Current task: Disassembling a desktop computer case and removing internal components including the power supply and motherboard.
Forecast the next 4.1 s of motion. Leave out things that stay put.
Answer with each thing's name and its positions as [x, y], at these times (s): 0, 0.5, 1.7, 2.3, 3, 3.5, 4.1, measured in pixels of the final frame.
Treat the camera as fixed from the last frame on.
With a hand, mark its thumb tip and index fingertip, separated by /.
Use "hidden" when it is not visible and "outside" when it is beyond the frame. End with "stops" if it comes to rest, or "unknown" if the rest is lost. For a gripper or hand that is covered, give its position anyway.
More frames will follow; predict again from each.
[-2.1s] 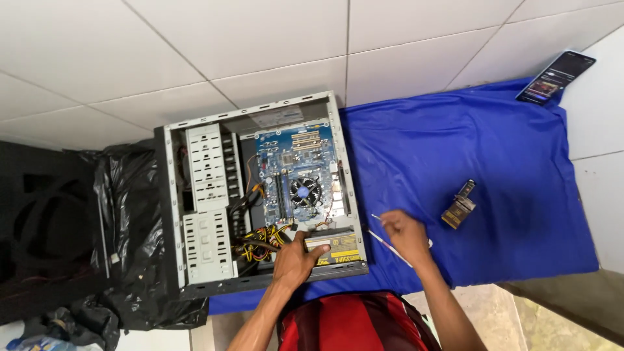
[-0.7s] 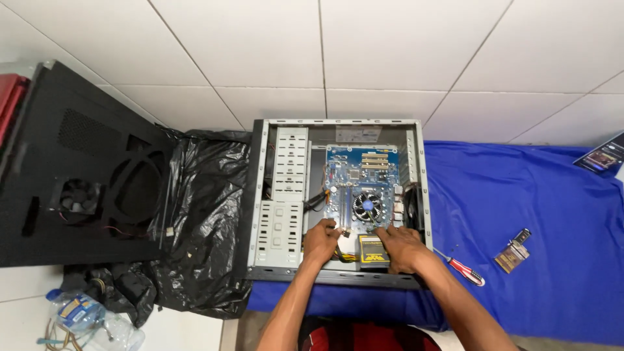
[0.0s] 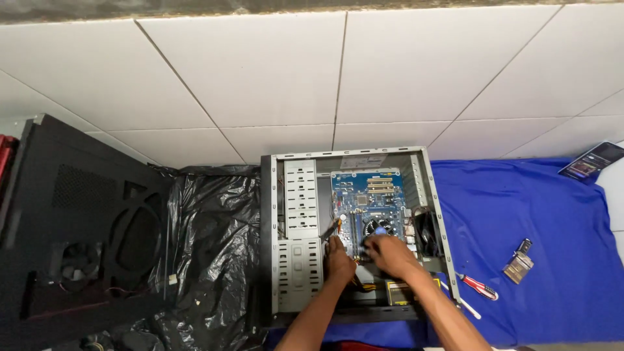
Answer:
left hand: [350, 258]/[337, 238] [349, 260]/[324, 213] [349, 295]/[343, 273] [349, 270]/[349, 263] [343, 244]/[339, 240] [339, 247]/[338, 244] [340, 252]/[336, 242]
right hand: [371, 252]/[368, 247] [347, 225]/[347, 231] [343, 222]/[342, 224] [344, 225]/[341, 229] [340, 221]/[341, 230] [346, 221]/[340, 227] [344, 224]/[344, 226]

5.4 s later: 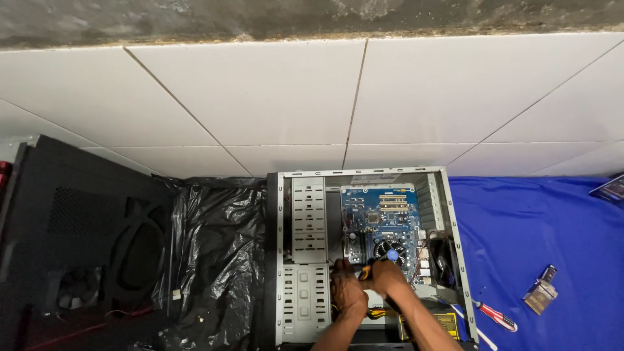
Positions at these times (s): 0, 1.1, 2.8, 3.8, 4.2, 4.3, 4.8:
black and yellow power supply with cables: [435, 326] [435, 326] [422, 322] hidden hidden hidden outside
left hand: [359, 285]/[342, 257] [352, 288]/[344, 261] [357, 313]/[359, 288] outside outside outside outside
right hand: [373, 290]/[373, 282] [364, 232]/[362, 209] outside/[434, 297] unknown

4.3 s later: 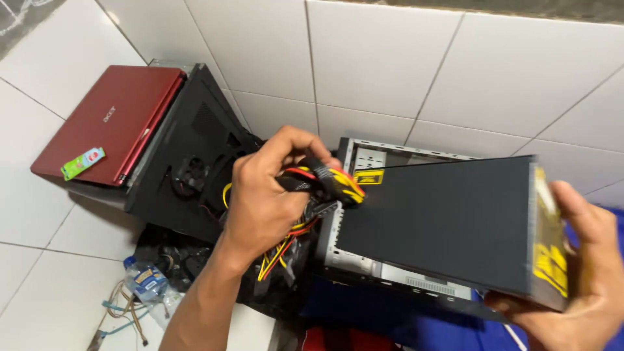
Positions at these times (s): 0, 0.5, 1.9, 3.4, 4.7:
black and yellow power supply with cables: [453, 226] [355, 219] [564, 266] [566, 272] [566, 272]
left hand: [312, 179]/[325, 160] [270, 157]/[263, 147] [533, 227]/[544, 219] [399, 253]/[390, 251] [406, 209]/[403, 203]
right hand: [484, 299]/[565, 186] [367, 262]/[421, 186] [587, 279]/outside [448, 277]/[447, 272] [454, 276]/[454, 277]

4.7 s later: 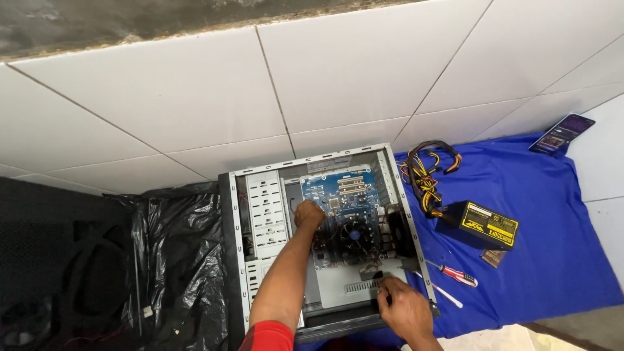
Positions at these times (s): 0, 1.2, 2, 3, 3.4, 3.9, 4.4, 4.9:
green RAM sticks: [332, 237] [332, 237] [429, 241] [440, 193] stops
left hand: [326, 216]/[320, 210] [333, 254]/[332, 255] [410, 297]/[406, 298] [341, 253]/[341, 250] [350, 253]/[343, 252] [336, 227]/[343, 222] [330, 229]/[338, 224] [330, 229]/[340, 225]
right hand: [383, 290]/[384, 289] [381, 292]/[385, 291] [434, 248]/[434, 234] [394, 229]/[392, 225] [369, 252]/[367, 253] [366, 249]/[370, 246] [363, 218]/[361, 217] [363, 219]/[362, 220]

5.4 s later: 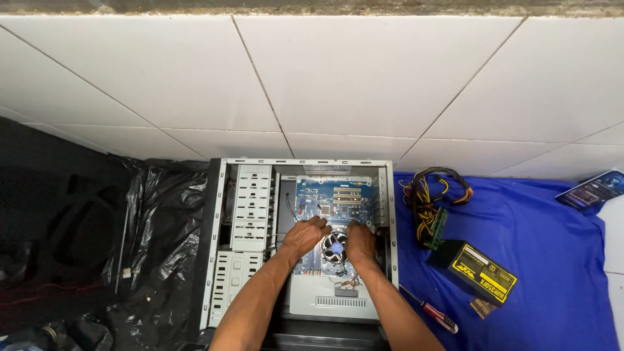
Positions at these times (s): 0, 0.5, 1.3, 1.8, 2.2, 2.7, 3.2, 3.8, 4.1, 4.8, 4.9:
black CPU cooler fan with blue hub: [336, 248] [334, 249] [335, 248] [336, 248] [356, 233] [456, 195] [437, 197] [444, 200] stops
screwdriver with red and white handle: [436, 314] [436, 314] [436, 314] [436, 314] [436, 314] [436, 314] [436, 314] [436, 314] [436, 314] [425, 306] [430, 304]
left hand: [320, 233]/[323, 235] [319, 243]/[324, 236] [317, 273]/[322, 266] [325, 274]/[333, 274] [348, 276]/[348, 270] [322, 278]/[324, 272] [329, 289]/[329, 285] [345, 293]/[345, 286] [382, 281]/[378, 272] [395, 296]/[388, 279] [400, 300]/[389, 281]
right hand: [350, 236]/[347, 235] [345, 238]/[344, 236] [336, 256]/[342, 245] [339, 252]/[346, 241] [369, 240]/[371, 228] [466, 199]/[462, 203] [448, 194]/[446, 197] [398, 268]/[395, 259] [397, 294]/[391, 279] [437, 319]/[438, 310] [445, 318]/[443, 306]

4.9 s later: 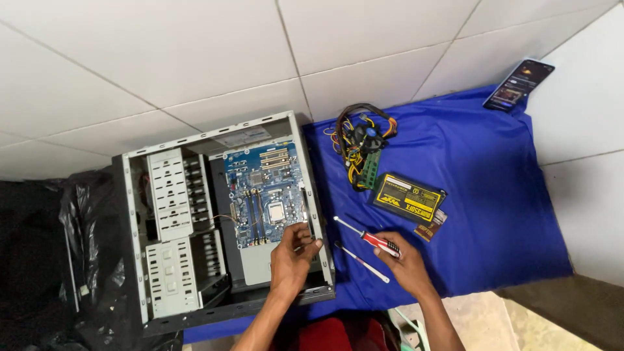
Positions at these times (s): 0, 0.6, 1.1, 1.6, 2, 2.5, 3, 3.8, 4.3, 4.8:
screwdriver with red and white handle: [374, 240] [409, 198] [399, 202] [383, 211] [373, 224] [369, 227] [369, 224] [369, 228] [368, 230] [368, 234]
right hand: [376, 249]/[375, 238] [372, 232]/[372, 228] [376, 219]/[382, 226] [378, 216]/[382, 220] [380, 221]/[379, 222] [380, 216]/[380, 218] [382, 223]/[382, 213] [379, 224]/[378, 209] [377, 223]/[374, 213] [376, 222]/[376, 225]

